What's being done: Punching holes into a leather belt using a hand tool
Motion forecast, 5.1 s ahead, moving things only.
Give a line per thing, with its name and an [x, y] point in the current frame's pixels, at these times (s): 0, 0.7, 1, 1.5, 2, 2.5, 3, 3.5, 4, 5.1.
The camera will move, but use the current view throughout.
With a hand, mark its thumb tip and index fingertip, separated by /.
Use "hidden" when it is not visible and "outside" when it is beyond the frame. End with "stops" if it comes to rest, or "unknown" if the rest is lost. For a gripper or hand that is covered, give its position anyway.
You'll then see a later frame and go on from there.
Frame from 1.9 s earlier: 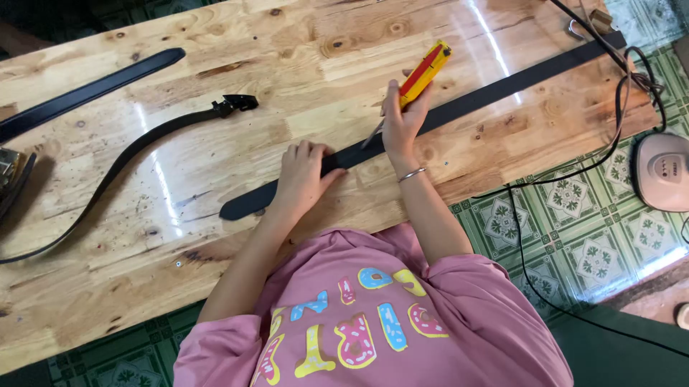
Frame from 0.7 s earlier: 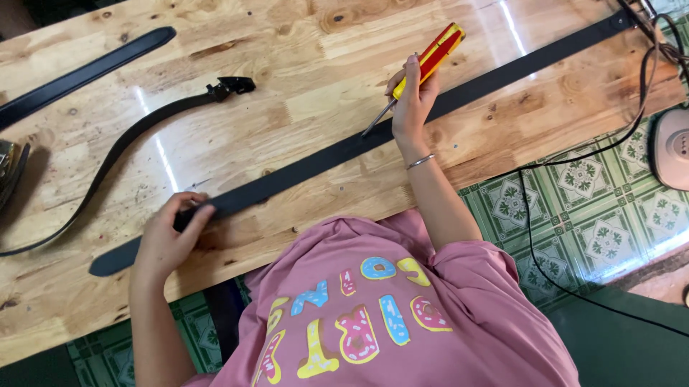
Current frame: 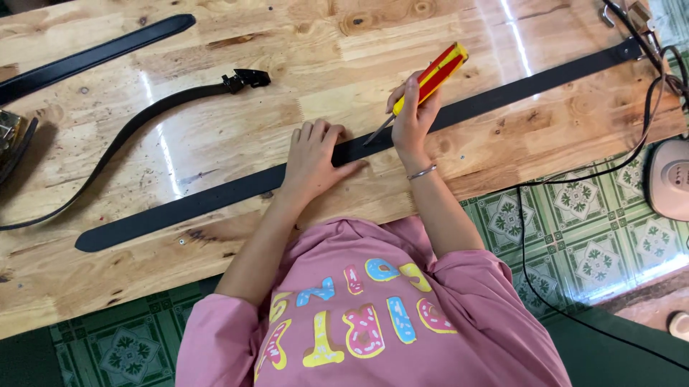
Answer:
yellow and red screwdriver: [422, 88] [415, 116] [420, 113] [426, 108] [428, 104] [440, 99] [440, 99] [428, 114] [366, 119] [367, 120]
left hand: [368, 163]/[344, 137] [356, 162]/[342, 141] stops
right hand: [413, 80]/[408, 84] [379, 118]/[380, 120] [387, 112]/[387, 105] [393, 110]/[390, 104] [393, 108]/[392, 100] [408, 104]/[406, 97] [412, 103]/[409, 97] [393, 114]/[392, 109] [346, 132]/[344, 113] [358, 107]/[348, 125]

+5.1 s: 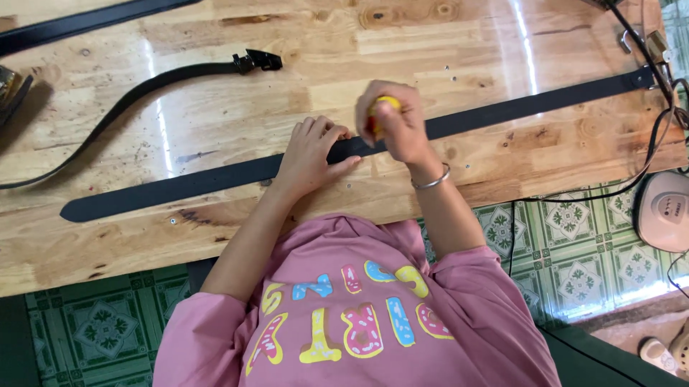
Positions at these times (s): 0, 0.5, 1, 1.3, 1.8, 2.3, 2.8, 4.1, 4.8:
black leather belt with silver pin buckle: [366, 144] [362, 143] [362, 145] [364, 145] [365, 144] [306, 151] [309, 152] [298, 159] [298, 159]
yellow and red screwdriver: [380, 118] [333, 136] [336, 128] [404, 128] [443, 124] [497, 111] [474, 111] [407, 101] [479, 86]
left hand: [356, 161]/[347, 137] [352, 159]/[338, 138] [357, 160]/[339, 139] [359, 159]/[349, 137] [349, 162]/[339, 139] [237, 177]/[226, 160] [357, 170]/[352, 134] [355, 176]/[352, 141] [354, 175]/[351, 141]
right hand: [373, 104]/[359, 122] [306, 137]/[319, 149] [312, 125]/[323, 145] [451, 99]/[405, 121] [468, 88]/[456, 104] [559, 79]/[522, 103] [516, 80]/[498, 98] [385, 119]/[394, 101] [495, 54]/[475, 83]

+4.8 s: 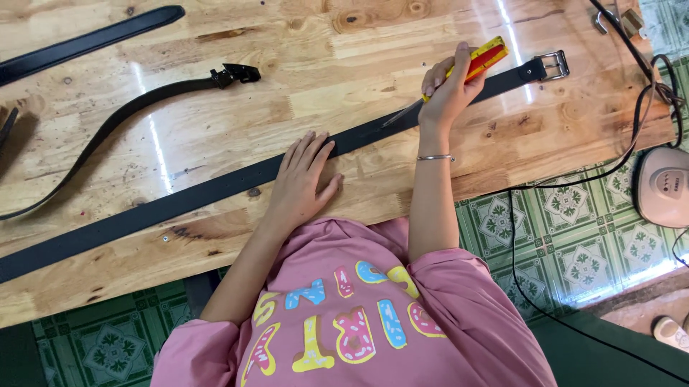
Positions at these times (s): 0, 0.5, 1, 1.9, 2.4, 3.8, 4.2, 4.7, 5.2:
yellow and red screwdriver: [452, 78] [464, 78] [435, 70] [430, 69] [317, 109] [341, 81] [411, 62] [426, 57] [417, 61]
left hand: [340, 177]/[334, 144] [341, 178]/[334, 145] [340, 178]/[333, 144] [340, 177]/[333, 143] [341, 176]/[332, 143] [340, 177]/[332, 142] [340, 177]/[334, 143] [340, 176]/[334, 144] [376, 142]/[367, 119]
right hand: [464, 46]/[447, 76] [477, 48]/[468, 66] [415, 59]/[428, 47] [419, 54]/[415, 61] [290, 120]/[299, 118] [326, 88]/[332, 97] [434, 37]/[405, 53] [449, 28]/[421, 41] [423, 37]/[404, 55]

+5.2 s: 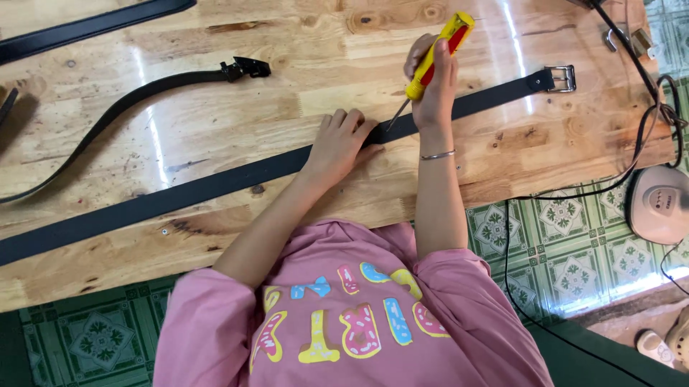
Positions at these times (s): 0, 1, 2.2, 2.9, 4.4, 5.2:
black leather belt with silver pin buckle: [285, 163] [288, 145] [286, 146] [284, 144] [277, 146] [269, 146]
yellow and red screwdriver: [431, 67] [442, 75] [426, 74] [418, 80] [386, 77] [387, 63]
left hand: [382, 145]/[374, 121] [348, 113]/[358, 108] [346, 114]/[356, 109] [333, 107]/[335, 100] stops
right hand: [440, 43]/[418, 60] [458, 62]/[434, 67] [402, 61]/[459, 47] [430, 82]/[430, 48] [381, 90]/[389, 57] [385, 73]/[391, 50]

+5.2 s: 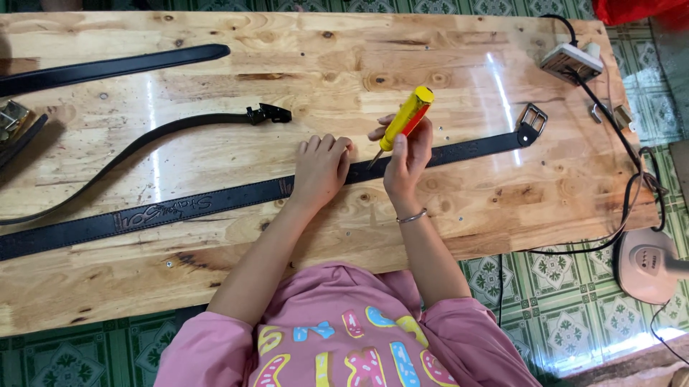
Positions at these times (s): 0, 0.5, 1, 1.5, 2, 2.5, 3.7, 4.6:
yellow and red screwdriver: [402, 125] [441, 123] [421, 115] [408, 120] [458, 131] [465, 128] [453, 133] [441, 129]
left hand: [345, 155]/[348, 151] [346, 156]/[348, 150] [345, 155]/[348, 149] [346, 155]/[348, 150] [346, 156]/[349, 153] [345, 156]/[350, 152] [362, 167]/[359, 159] [379, 182]/[383, 171]
right hand: [400, 133]/[406, 114] [448, 119]/[453, 100] [427, 121]/[427, 98] [417, 126]/[421, 99] [477, 131]/[470, 107] [476, 125]/[472, 104] [443, 124]/[456, 126] [438, 128]/[450, 121]

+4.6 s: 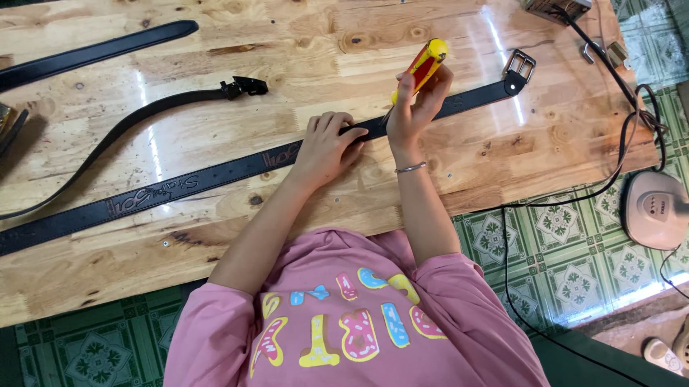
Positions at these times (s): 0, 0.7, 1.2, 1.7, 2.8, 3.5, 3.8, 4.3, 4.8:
black leather belt with silver pin buckle: [269, 159] [269, 160] [272, 159] [335, 149] [326, 135] stops
yellow and red screwdriver: [416, 77] [434, 86] [405, 73] [473, 62] [405, 78] [369, 105] [372, 93] [364, 80] [397, 88]
left hand: [363, 143]/[365, 131] [359, 144]/[359, 125] [361, 143]/[360, 125] [367, 154]/[363, 129] [329, 150]/[332, 125] stops
right hand: [412, 76]/[425, 67] [420, 66]/[446, 79] [390, 64]/[413, 50] [464, 57]/[490, 45] [406, 72]/[396, 63] [338, 108]/[380, 93] [349, 97]/[370, 91] [352, 94]/[370, 83] [371, 83]/[405, 68]

